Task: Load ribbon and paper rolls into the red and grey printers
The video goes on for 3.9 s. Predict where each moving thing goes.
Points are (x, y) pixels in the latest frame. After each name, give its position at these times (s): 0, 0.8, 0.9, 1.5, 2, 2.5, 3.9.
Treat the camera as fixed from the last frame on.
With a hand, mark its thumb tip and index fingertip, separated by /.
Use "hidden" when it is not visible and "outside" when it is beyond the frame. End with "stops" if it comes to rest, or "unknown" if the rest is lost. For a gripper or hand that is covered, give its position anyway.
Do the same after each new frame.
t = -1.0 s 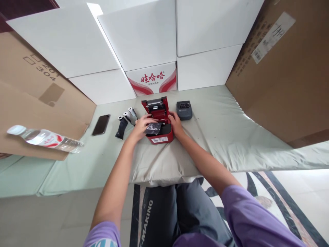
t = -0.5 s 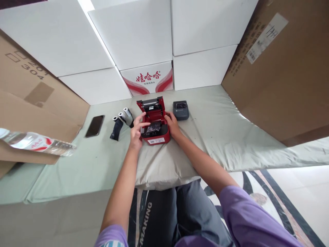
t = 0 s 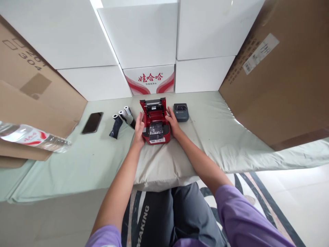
left hand: (141, 122)/(142, 112) (142, 122)/(143, 111) (141, 122)/(143, 111) (140, 120)/(143, 112) (138, 120)/(144, 115) (145, 122)/(144, 119) (145, 124)/(145, 115)
right hand: (165, 115)/(166, 106) (167, 112)/(165, 106) (168, 112)/(165, 107) (167, 114)/(167, 111) (168, 113)/(165, 109) (164, 119)/(166, 109) (166, 120)/(165, 114)

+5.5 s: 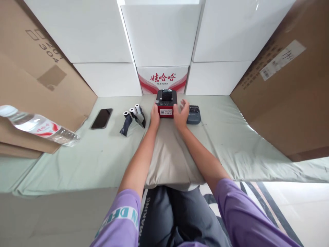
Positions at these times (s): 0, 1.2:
small grey printer: (194, 115) (169, 124)
left hand: (158, 104)/(158, 103) (161, 116)/(162, 117)
right hand: (177, 104)/(183, 97) (160, 136)/(176, 114)

